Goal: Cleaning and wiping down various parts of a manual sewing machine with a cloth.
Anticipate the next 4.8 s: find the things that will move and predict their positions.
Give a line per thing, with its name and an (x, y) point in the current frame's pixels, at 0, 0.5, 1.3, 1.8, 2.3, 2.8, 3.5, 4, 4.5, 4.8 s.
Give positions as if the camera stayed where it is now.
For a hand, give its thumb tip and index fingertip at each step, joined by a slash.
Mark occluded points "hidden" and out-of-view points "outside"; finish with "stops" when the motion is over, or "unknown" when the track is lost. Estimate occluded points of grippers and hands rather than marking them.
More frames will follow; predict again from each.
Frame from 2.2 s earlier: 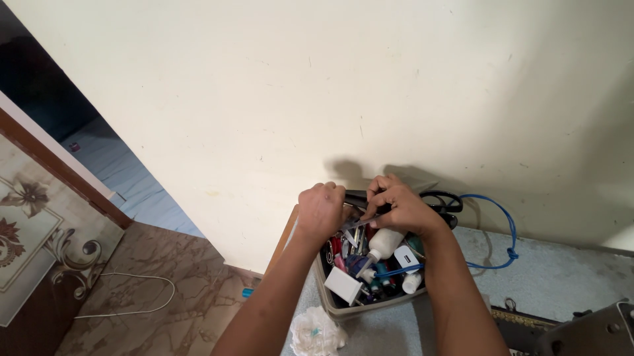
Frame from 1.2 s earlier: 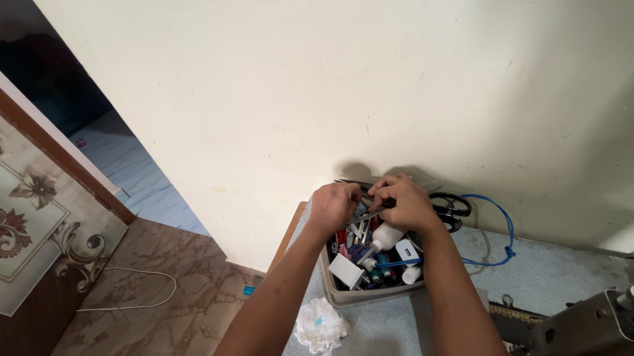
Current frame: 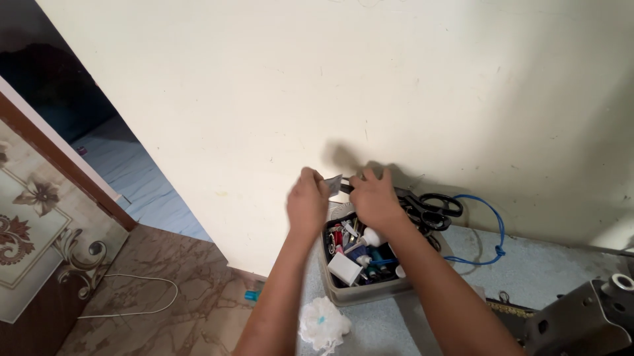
black-handled scissors bunch: (414, 205) (393, 199) (403, 200) (396, 197) (401, 187) (379, 199) (396, 210) stops
small wipe sachet: (332, 185) (448, 274) (389, 234) (393, 238) (394, 236) (394, 237) (435, 269) (476, 339) (453, 328) (458, 314)
left hand: (324, 184)/(319, 183) (424, 273)/(422, 269) (376, 234)/(372, 235) (375, 237)/(373, 237) (375, 237)/(373, 237) (377, 236)/(373, 237) (405, 260)/(402, 259) (457, 325)/(450, 315) (455, 313)/(451, 305) (463, 306)/(454, 308)
right hand: (359, 207)/(358, 208) (390, 185)/(375, 179) (427, 219)/(422, 195) (413, 238)/(410, 188) (421, 235)/(425, 178) (412, 228)/(387, 189) (476, 339)/(473, 324) outside/(489, 353) (449, 320)/(457, 314) (460, 323)/(465, 322)

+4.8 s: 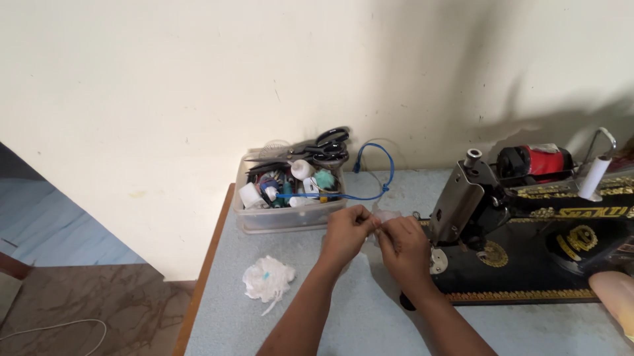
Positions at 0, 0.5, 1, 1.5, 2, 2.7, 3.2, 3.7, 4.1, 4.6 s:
small wipe sachet: (376, 227) (378, 228) (392, 221) (376, 230) (372, 225) (379, 222) (381, 220) (381, 221) (381, 223) (377, 219)
torn sachet strip: hidden hidden hidden hidden (368, 216) (232, 243) stops
left hand: (379, 221)/(374, 225) (376, 210)/(373, 218) (375, 222)/(372, 224) (374, 226)/(373, 224) (364, 212)/(364, 214) (337, 201)/(339, 197) (370, 218)/(362, 216) (367, 212)/(366, 211) (368, 219)/(368, 219) (343, 221)/(334, 217)
right hand: (378, 231)/(382, 230) (383, 232)/(379, 227) (388, 225)/(394, 214) (382, 230)/(380, 224) (375, 231)/(374, 226) (380, 224)/(375, 215) (384, 222)/(381, 214) (387, 222)/(386, 214) (385, 224)/(382, 219) (388, 222)/(387, 219)

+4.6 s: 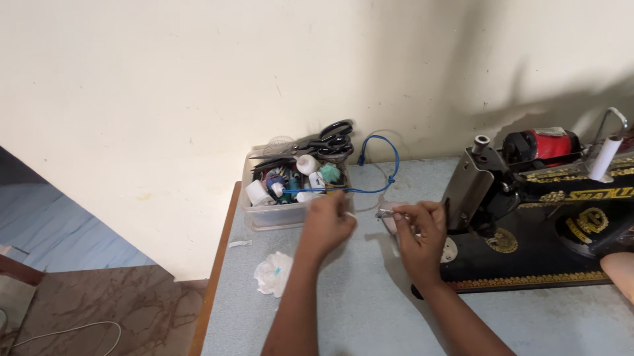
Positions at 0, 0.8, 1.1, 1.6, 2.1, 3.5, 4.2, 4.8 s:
small wipe sachet: (386, 212) (187, 270) (187, 270) hidden hidden hidden hidden hidden
torn sachet strip: (240, 243) (240, 239) (160, 297) stops
white wet wipe: (349, 215) hidden hidden (391, 229) (383, 232) (382, 232) (385, 242) (382, 240)
left hand: (350, 215)/(341, 211) (357, 250)/(358, 248) (352, 235)/(360, 233) (383, 228)/(385, 218) (383, 226)/(378, 221) (365, 220)/(373, 213) (384, 238)/(388, 231) (384, 220)/(380, 216)
right hand: (397, 215)/(396, 211) (263, 233)/(269, 237) (236, 215)/(203, 208) (397, 236)/(389, 229) (390, 230)/(381, 234) (398, 235)/(392, 236) (397, 232)/(390, 235) (405, 227)/(390, 231)

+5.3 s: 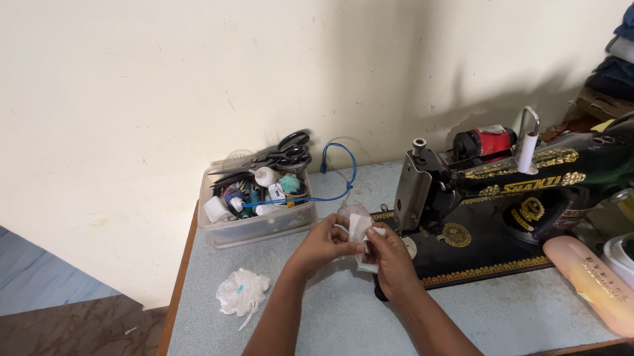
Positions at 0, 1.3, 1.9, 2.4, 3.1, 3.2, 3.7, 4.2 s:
white wet wipe: (364, 237) (321, 250) (344, 221) (367, 188) (379, 192) (378, 189) (358, 166) (341, 169)
pinkish rag: (352, 213) (352, 213) (387, 194) hidden hidden hidden hidden hidden
left hand: (361, 250)/(352, 227) (320, 232)/(314, 233) (337, 222)/(333, 222) (374, 204)/(375, 195) (369, 197)/(371, 195) (368, 196)/(371, 194) (350, 170)/(352, 170) (338, 174)/(337, 175)
right hand: (372, 230)/(366, 232) (439, 226)/(443, 228) (399, 210)/(398, 202) (438, 203)/(446, 195) (438, 204)/(441, 191) (437, 202)/(440, 190) (456, 206)/(457, 195) (440, 194)/(440, 185)

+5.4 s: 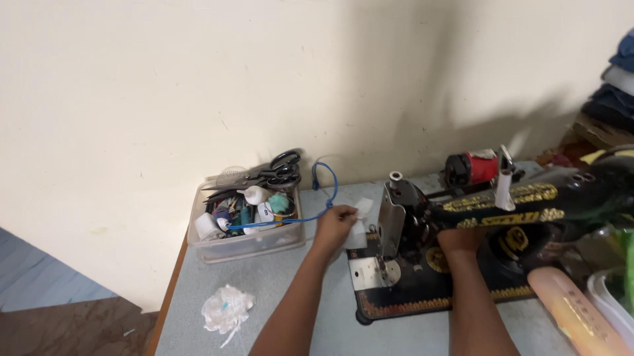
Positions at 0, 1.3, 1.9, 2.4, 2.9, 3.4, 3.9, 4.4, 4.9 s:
white wet wipe: (359, 222) (358, 245) (374, 248) (379, 283) (406, 253) (403, 261) (387, 258) (387, 257) (398, 277)
pinkish rag: hidden hidden (438, 231) (432, 234) (447, 239) (450, 243) (465, 238) stops
left hand: (358, 219)/(359, 214) (375, 273)/(365, 241) (372, 250)/(373, 233) (390, 308)/(387, 296) (453, 286)/(417, 253) (447, 298)/(411, 262) (338, 250)/(342, 249) (338, 241)/(341, 238) (341, 239)/(342, 239)
right hand: (438, 214)/(448, 206) (427, 227)/(434, 227) (426, 240)/(430, 234) (422, 239)/(422, 228) (447, 244)/(452, 233) (442, 246)/(446, 234) (394, 254)/(389, 250) (405, 266)/(391, 256) (407, 309)/(395, 289)

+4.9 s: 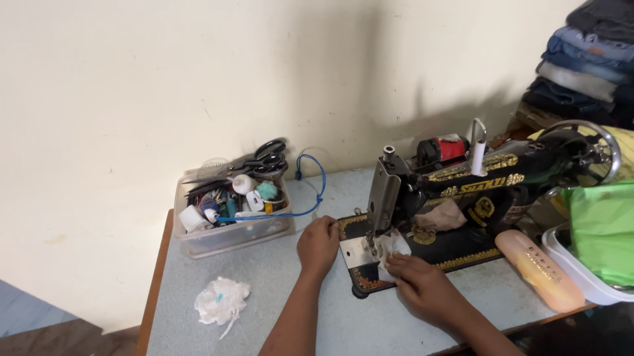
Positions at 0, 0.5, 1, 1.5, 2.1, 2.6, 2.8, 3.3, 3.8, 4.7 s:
white wet wipe: (392, 253) (389, 245) (386, 245) (384, 244) (471, 229) (387, 257) (441, 212) (426, 226) (403, 261) (452, 236)
left hand: (336, 224)/(336, 226) (336, 215)/(334, 227) (338, 219)/(336, 226) (344, 232)/(345, 230) (346, 244)/(346, 242) (343, 243)/(347, 239) (341, 242)/(352, 235) (342, 242)/(353, 237) (342, 244)/(353, 237) (436, 260)/(435, 255)
right hand: (403, 281)/(390, 265) (400, 252)/(394, 242) (391, 225)/(393, 213) (406, 248)/(393, 240) (473, 261)/(465, 245) (400, 279)/(392, 266) (441, 218)/(440, 226) (431, 236)/(427, 225) (424, 281)/(414, 269) (460, 263)/(450, 241)

